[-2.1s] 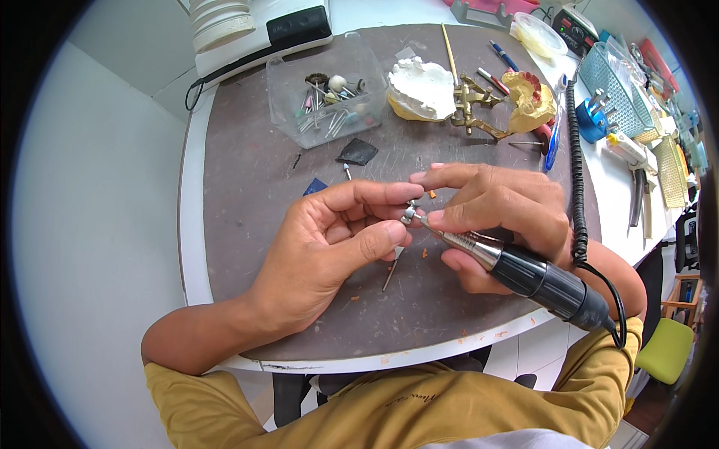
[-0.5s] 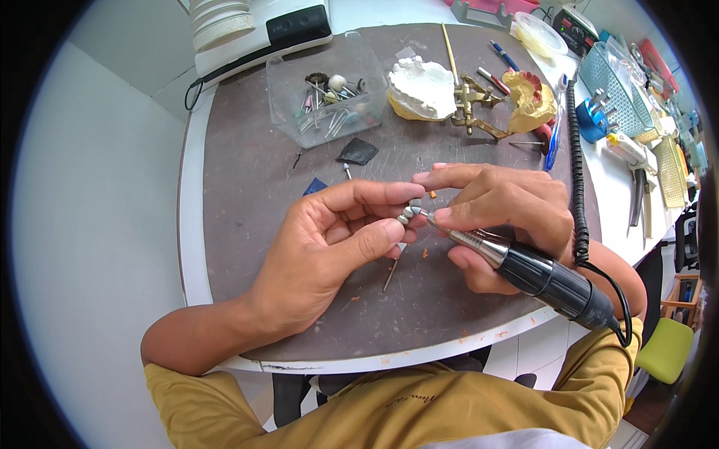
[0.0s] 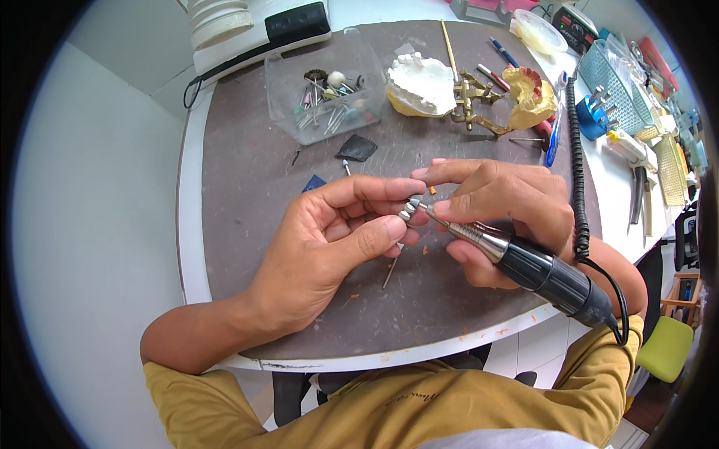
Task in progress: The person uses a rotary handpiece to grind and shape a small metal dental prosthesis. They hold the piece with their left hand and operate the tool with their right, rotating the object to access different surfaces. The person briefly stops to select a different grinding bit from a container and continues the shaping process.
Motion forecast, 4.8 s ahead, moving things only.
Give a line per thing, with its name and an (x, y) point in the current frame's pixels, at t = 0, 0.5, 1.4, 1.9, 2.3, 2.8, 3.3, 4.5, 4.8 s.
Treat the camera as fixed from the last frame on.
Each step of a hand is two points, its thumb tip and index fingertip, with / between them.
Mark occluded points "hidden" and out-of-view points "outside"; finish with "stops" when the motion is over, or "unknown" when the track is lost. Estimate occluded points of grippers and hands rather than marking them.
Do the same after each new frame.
left hand: (402, 226)/(413, 185) (402, 224)/(413, 184) (397, 223)/(408, 179) (399, 224)/(411, 191) (397, 225)/(413, 200) (401, 225)/(416, 200) (400, 224)/(416, 196) stops

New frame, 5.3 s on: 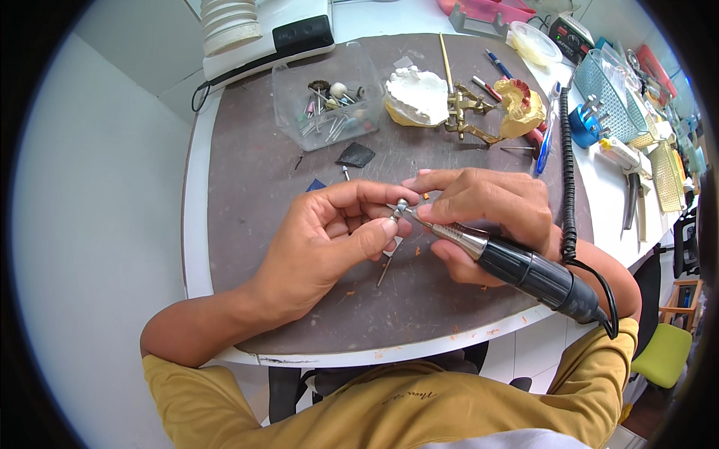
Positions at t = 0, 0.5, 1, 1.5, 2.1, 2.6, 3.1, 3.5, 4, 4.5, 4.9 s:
right hand: (439, 239)/(435, 215) (444, 240)/(433, 211) (444, 234)/(433, 205) (445, 237)/(433, 208) (444, 234)/(433, 204) (444, 233)/(434, 202) (444, 237)/(432, 206) (444, 231)/(436, 199) (446, 234)/(429, 205) stops

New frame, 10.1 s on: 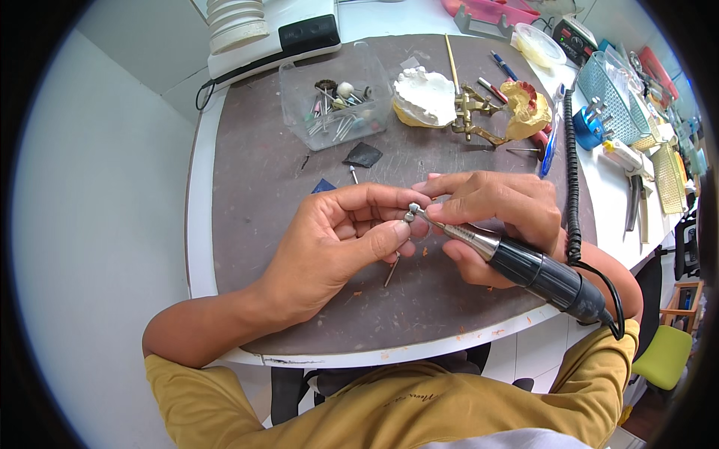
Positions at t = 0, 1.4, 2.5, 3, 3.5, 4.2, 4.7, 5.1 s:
black and silver rotary handpiece: (520, 264) (519, 265) (531, 247) (555, 416) (477, 409) (471, 408) stops
small metal dental bridge: (411, 213) (409, 211) (400, 205) (387, 327) (382, 317) (390, 332) stops
left hand: (404, 230)/(416, 201) (404, 228)/(416, 197) (402, 217)/(409, 196) (397, 345)/(394, 311) (384, 328)/(379, 304) (388, 335)/(387, 326) stops
right hand: (453, 238)/(439, 207) (453, 237)/(438, 206) (459, 216)/(460, 181) (517, 414)/(540, 343) (415, 386)/(460, 357) (407, 379)/(450, 358) (408, 385)/(445, 364) (403, 382)/(443, 364)

